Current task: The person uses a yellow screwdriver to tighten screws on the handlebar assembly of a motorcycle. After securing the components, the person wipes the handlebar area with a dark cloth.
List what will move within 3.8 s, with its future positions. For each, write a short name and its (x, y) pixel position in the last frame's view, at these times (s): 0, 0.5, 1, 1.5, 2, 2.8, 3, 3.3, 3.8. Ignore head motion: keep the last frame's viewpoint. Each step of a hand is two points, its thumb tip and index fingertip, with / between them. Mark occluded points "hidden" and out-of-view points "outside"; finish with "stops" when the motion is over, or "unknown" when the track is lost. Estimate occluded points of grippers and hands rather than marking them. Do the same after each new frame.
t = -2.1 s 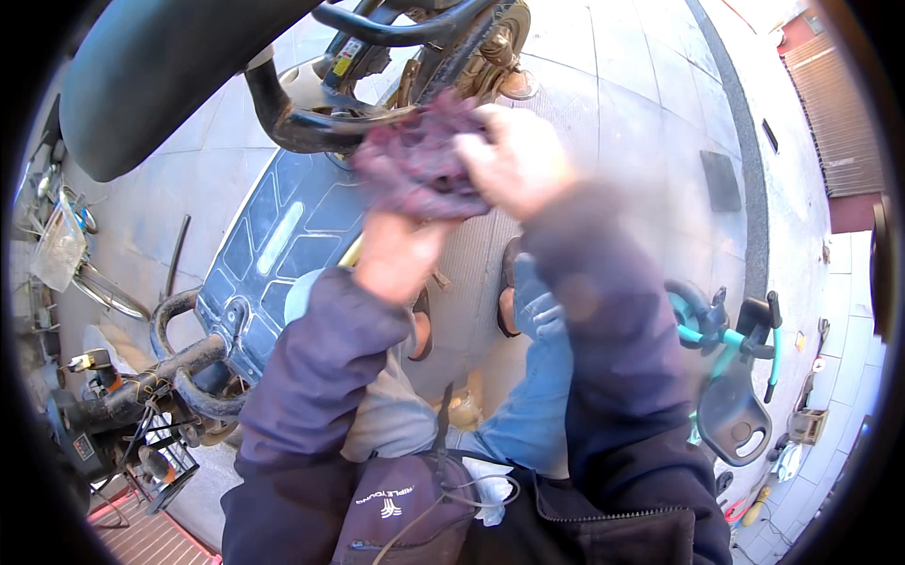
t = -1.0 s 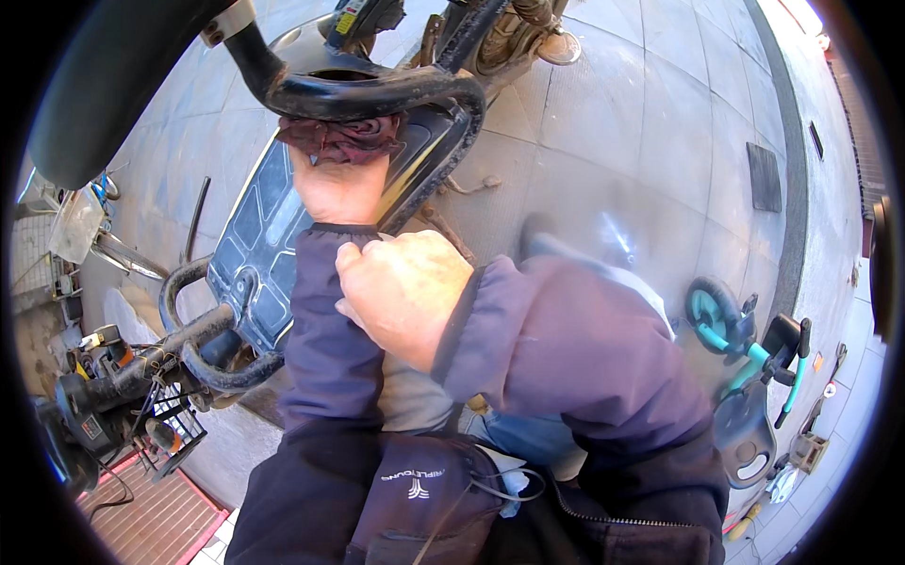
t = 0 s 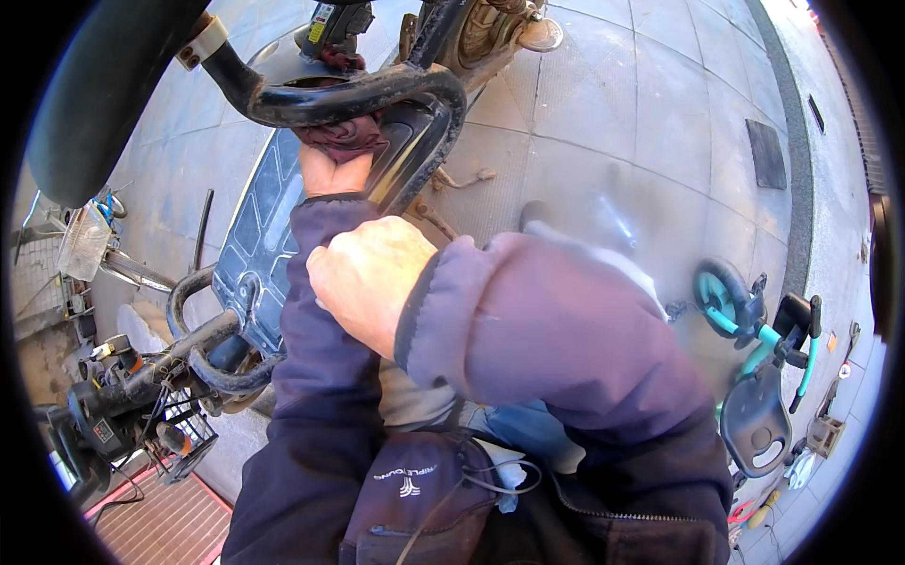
dark maroon cloth: (341, 133) (385, 109) (334, 125) (331, 125) (315, 138) (306, 142) (334, 131) (337, 138) (397, 111)
left hand: (300, 104)/(321, 76) (347, 77)/(373, 62) (302, 92)/(327, 67) (308, 96)/(324, 79) (278, 119)/(297, 90) (273, 118)/(293, 95) (309, 92)/(334, 88) (322, 95)/(344, 86) (356, 80)/(371, 72)
right hand: (337, 286)/(348, 280) (350, 306)/(354, 299) (350, 315)/(346, 311) (353, 289)/(347, 279) (371, 300)/(371, 298) (375, 300)/(375, 294) (366, 304)/(367, 300) (362, 297)/(367, 294) (346, 299)/(345, 294)

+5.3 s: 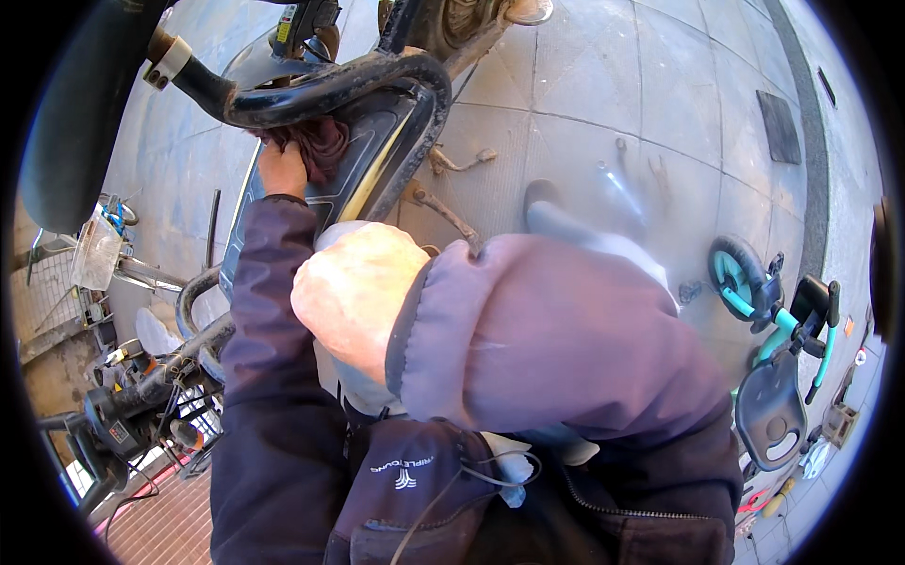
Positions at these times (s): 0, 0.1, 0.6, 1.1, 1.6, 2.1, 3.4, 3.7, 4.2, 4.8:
dark maroon cloth: (314, 141) (296, 142) (308, 132) (278, 154) (300, 130) hidden hidden hidden hidden (232, 120)
left hand: (281, 135)/(280, 133) (277, 143)/(273, 141) (334, 132)/(319, 132) (254, 156)/(265, 147) (259, 83)/(271, 74) (236, 76)/(250, 65) (269, 54)/(282, 43) (270, 57)/(284, 45) (274, 55)/(288, 44) (259, 97)/(267, 85)
right hand: (345, 316)/(342, 305) (346, 314)/(342, 304) (334, 306)/(334, 300) (342, 305)/(338, 294) (348, 343)/(348, 338) (363, 314)/(362, 292) (382, 309)/(364, 274) (379, 300)/(360, 266) (396, 309)/(384, 277) (402, 300)/(390, 273)

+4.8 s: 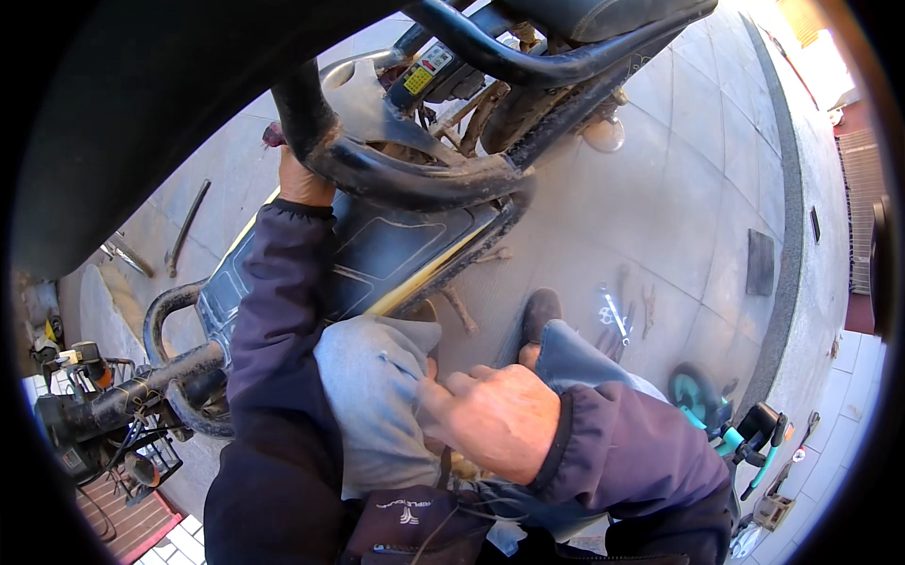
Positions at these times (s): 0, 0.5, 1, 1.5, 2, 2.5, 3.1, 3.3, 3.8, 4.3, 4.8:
dark maroon cloth: (274, 136) (274, 139) (274, 143) (273, 146) (389, 47) (387, 50) (253, 132) (302, 180) (320, 180) (322, 187) (323, 195)
left hand: (316, 124)/(327, 112) (330, 108)/(337, 97) (338, 98)/(347, 88) (256, 116)/(270, 103) (341, 86)/(364, 63) (344, 100)/(374, 76) (216, 102)/(231, 91) (285, 106)/(303, 102) (325, 70)/(340, 59) (307, 57)/(330, 51) (300, 88)/(322, 90)
right hand: (457, 422)/(444, 392) (432, 415)/(436, 387) (455, 419)/(441, 393) (454, 415)/(452, 387) (435, 415)/(442, 385) (457, 404)/(452, 389) (437, 422)/(443, 389) (450, 415)/(449, 389) (461, 409)/(453, 391) (441, 408)/(443, 385) (457, 405)/(457, 381)

